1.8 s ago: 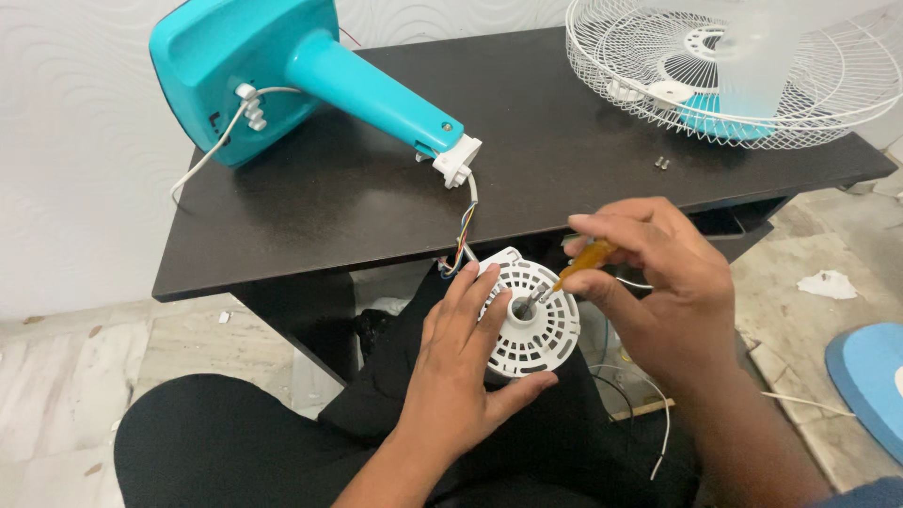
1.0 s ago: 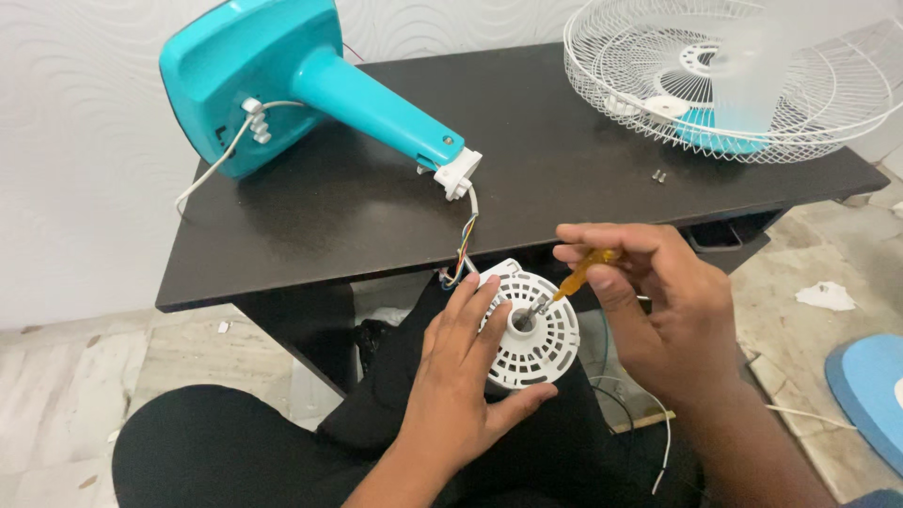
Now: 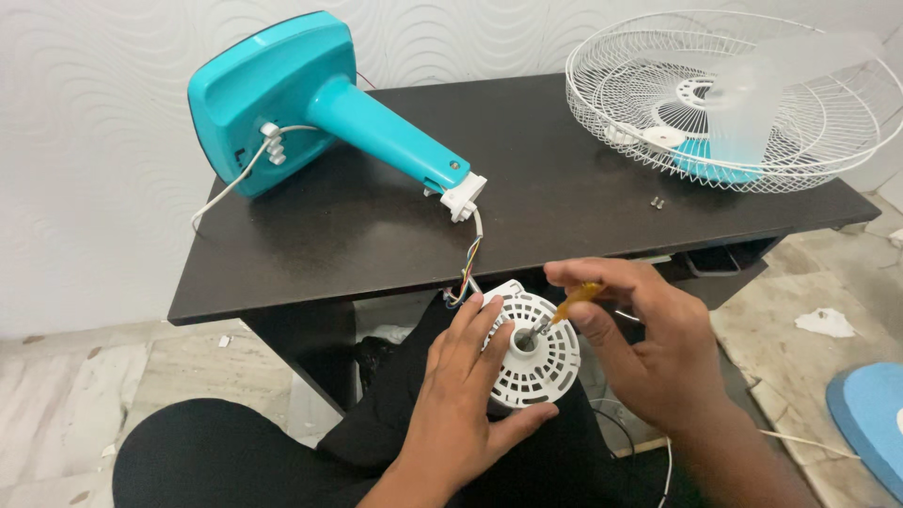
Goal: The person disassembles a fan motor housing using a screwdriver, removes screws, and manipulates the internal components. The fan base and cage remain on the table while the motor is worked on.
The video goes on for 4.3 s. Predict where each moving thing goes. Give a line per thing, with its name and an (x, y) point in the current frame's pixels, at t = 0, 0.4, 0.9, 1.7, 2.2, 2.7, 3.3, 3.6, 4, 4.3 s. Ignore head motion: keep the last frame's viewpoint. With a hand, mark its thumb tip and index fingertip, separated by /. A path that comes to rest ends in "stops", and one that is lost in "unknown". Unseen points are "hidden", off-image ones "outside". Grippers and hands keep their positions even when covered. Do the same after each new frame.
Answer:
right hand: (576, 307)/(578, 270) (592, 292)/(592, 264) (580, 303)/(584, 265) (600, 286)/(612, 258) (585, 299)/(605, 262) (582, 296)/(596, 261) (572, 305)/(604, 262) (578, 308)/(599, 262) (592, 299)/(607, 263) (573, 307)/(605, 267)

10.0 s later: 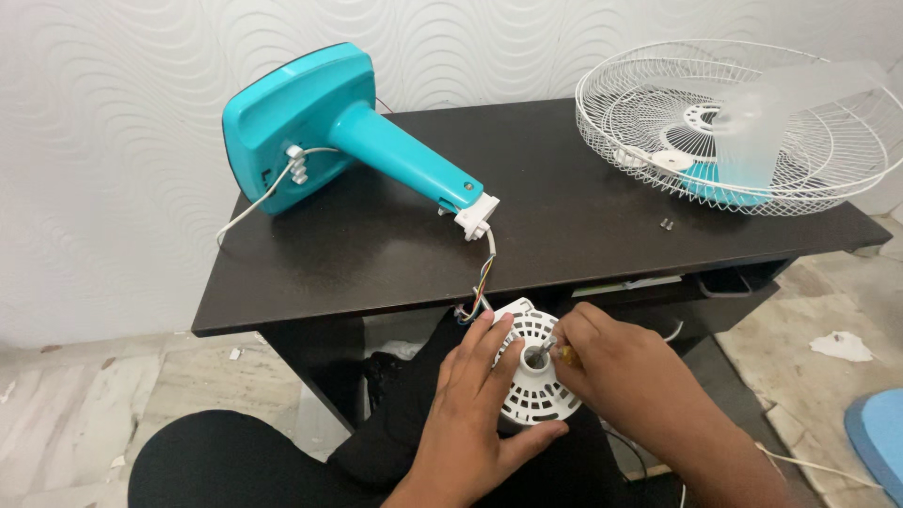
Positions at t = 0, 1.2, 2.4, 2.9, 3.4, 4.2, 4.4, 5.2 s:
yellow-handled screwdriver: (569, 354) (567, 359) (583, 354) (564, 357) (580, 341) (546, 212) (528, 198) (565, 210)
right hand: (553, 359)/(564, 340) (554, 364)/(563, 338) (553, 364)/(559, 337) (558, 366)/(568, 346) (557, 336)/(576, 334) (538, 218)/(543, 204) (516, 208)/(530, 190) (562, 166)/(562, 167)

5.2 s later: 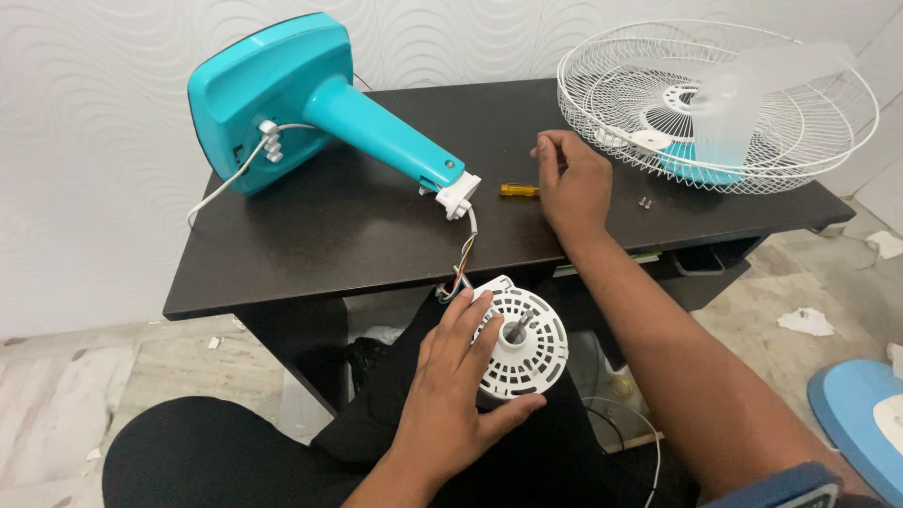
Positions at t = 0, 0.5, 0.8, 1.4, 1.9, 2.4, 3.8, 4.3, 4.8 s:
small metal screw: (533, 152) (580, 172) (606, 183) (657, 205) (659, 204) (658, 206) (647, 201) stops
right hand: (541, 141)/(542, 142) (601, 147)/(606, 141) (686, 212)/(697, 200) (665, 208)/(672, 189) (668, 214)/(669, 198) (667, 215)/(669, 201) (653, 213)/(651, 199) (655, 215)/(653, 202) (658, 215)/(656, 204)

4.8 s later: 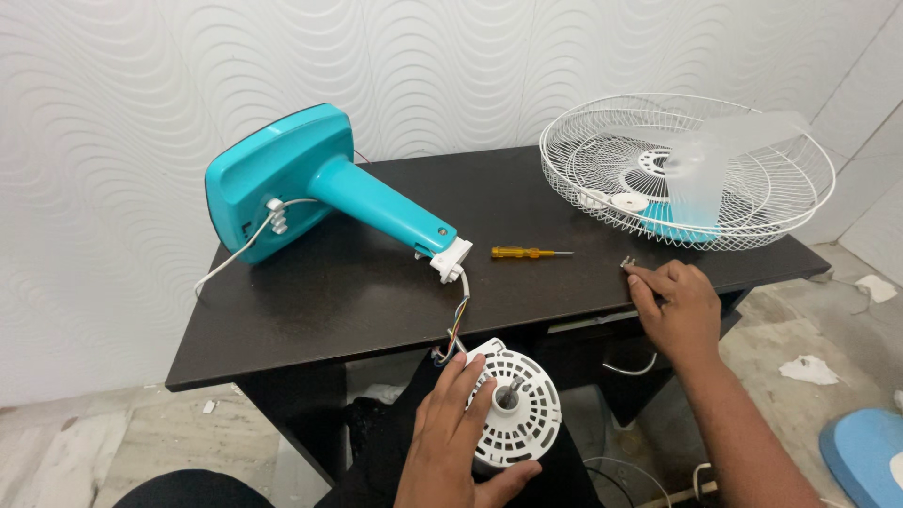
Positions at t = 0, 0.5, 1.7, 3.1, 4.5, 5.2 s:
yellow-handled screwdriver: (529, 253) (529, 253) (529, 253) (529, 253) (517, 367) (518, 390)
left hand: (536, 469)/(491, 387) (536, 469)/(492, 386) (537, 465)/(491, 385) (533, 473)/(474, 373) (549, 471)/(467, 365) (548, 480)/(466, 361)
right hand: (632, 278)/(630, 268) (630, 278)/(645, 258) (618, 267)/(636, 255) (592, 280)/(588, 265) (505, 388)/(552, 318) (520, 406)/(553, 351)

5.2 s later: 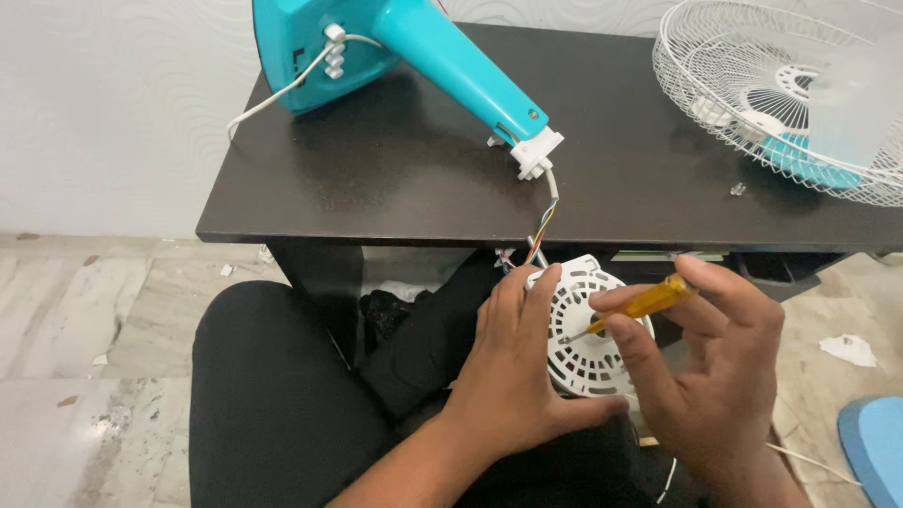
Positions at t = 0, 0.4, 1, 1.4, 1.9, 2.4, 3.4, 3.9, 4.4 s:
white round fan motor housing: (593, 332) (590, 338) (590, 352) (597, 353) (592, 347) stops
yellow-handled screwdriver: (635, 306) (631, 325) (618, 344) (632, 356) (623, 343) (615, 338) (614, 340) (608, 337) (616, 345)
left hand: (618, 409)/(548, 269) (616, 417)/(549, 282) (621, 431)/(562, 290) (620, 432)/(559, 294) (613, 426)/(549, 289) stops
right hand: (618, 326)/(688, 269) (607, 340)/(690, 286) (626, 343)/(645, 300) (635, 375)/(664, 315) (671, 345)/(640, 319) (664, 331)/(673, 308) (644, 334)/(656, 313) (625, 336)/(645, 296) (614, 365)/(646, 303)

